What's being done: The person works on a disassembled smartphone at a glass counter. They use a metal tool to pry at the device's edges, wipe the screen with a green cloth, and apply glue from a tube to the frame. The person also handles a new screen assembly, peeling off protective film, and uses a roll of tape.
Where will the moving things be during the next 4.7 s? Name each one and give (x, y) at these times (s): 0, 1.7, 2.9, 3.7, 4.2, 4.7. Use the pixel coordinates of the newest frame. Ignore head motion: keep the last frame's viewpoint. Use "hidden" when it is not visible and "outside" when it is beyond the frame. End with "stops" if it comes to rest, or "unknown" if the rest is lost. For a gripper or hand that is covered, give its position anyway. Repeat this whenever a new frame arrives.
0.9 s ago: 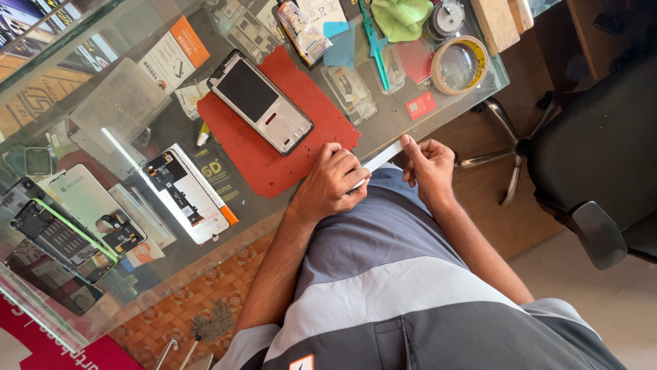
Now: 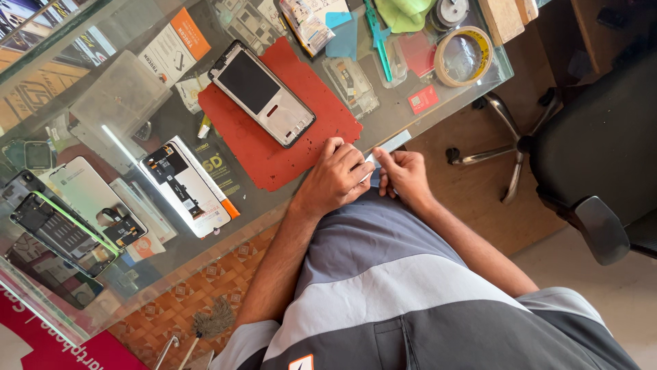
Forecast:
thin metal blade tool: hidden hidden (419, 139) (422, 182) (417, 183) (441, 198)
small white tool: (365, 177) (358, 178) (352, 174) (360, 174) stops

